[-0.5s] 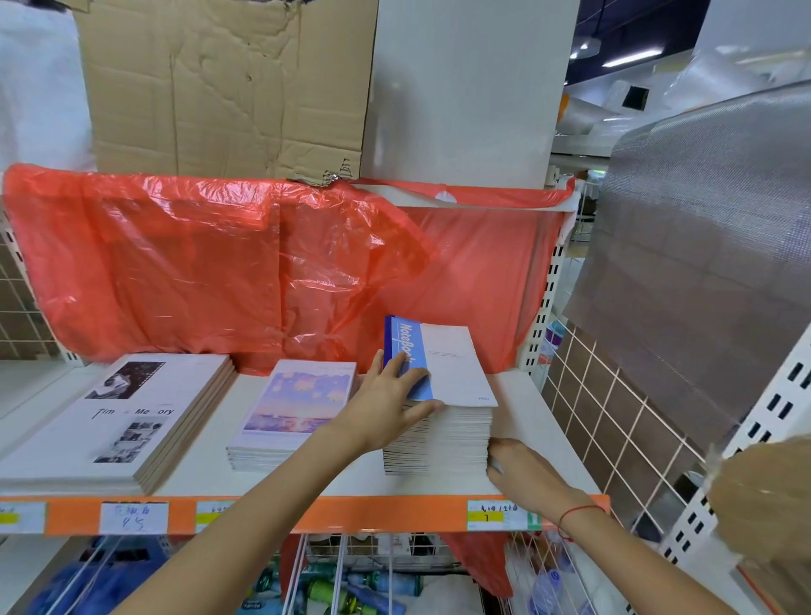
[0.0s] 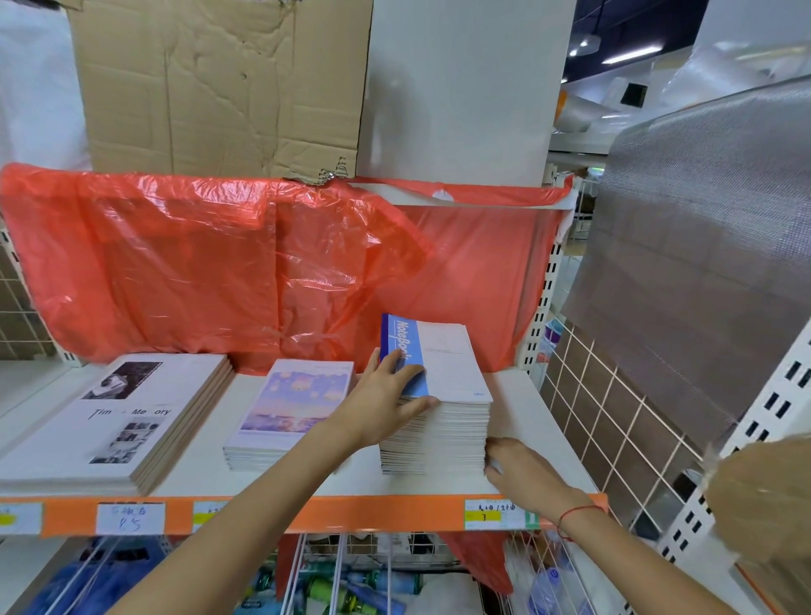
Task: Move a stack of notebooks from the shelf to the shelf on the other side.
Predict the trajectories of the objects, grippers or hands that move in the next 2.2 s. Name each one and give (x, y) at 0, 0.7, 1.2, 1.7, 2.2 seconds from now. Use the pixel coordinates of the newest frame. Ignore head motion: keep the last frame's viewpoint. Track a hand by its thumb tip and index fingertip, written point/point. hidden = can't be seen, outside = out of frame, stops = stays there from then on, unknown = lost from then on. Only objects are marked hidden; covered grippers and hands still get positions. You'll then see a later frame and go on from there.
left hand: (430, 396)/(420, 362) (431, 398)/(417, 360) (430, 397)/(405, 353) (429, 395)/(404, 352) (414, 397)/(390, 350)
right hand: (484, 458)/(485, 464) (488, 455)/(488, 463) (491, 395)/(483, 392) (487, 398)/(482, 399) (494, 404)/(481, 412)

